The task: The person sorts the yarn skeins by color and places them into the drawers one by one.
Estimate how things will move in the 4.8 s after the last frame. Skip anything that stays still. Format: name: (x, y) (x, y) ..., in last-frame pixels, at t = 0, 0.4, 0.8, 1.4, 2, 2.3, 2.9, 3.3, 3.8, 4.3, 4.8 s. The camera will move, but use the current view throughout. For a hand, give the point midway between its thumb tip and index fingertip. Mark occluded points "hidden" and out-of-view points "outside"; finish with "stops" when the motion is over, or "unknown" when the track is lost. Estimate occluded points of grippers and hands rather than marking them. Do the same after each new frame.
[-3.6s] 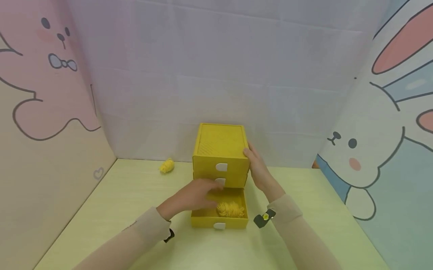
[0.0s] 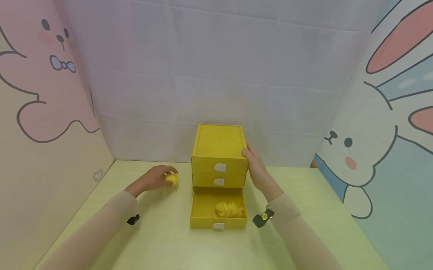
small yellow yarn skein: (172, 179) (178, 185) (188, 192) (204, 202) (207, 207) (207, 208) (204, 210) stops
left hand: (174, 179) (181, 187) (191, 193) (206, 203) (208, 208) (210, 209) (210, 204) (213, 213) (212, 228) (212, 231) (215, 231)

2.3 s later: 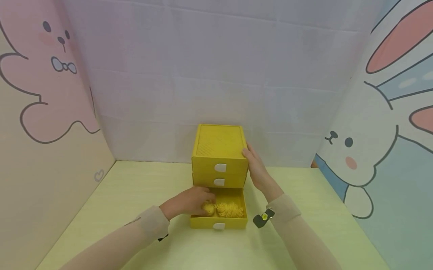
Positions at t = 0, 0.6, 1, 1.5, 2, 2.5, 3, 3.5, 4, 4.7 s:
small yellow yarn skein: (208, 208) (204, 210) (204, 210) (204, 210) (204, 210) (204, 210) (204, 210) (204, 209) (204, 205) (204, 193)
yellow drawer with white handle: (219, 210) (219, 210) (219, 210) (219, 210) (219, 210) (219, 210) (219, 210) (219, 207) (219, 205) (218, 197)
left hand: (210, 209) (211, 204) (213, 213) (212, 228) (213, 232) (215, 232) (219, 230) (220, 225) (220, 220) (219, 206)

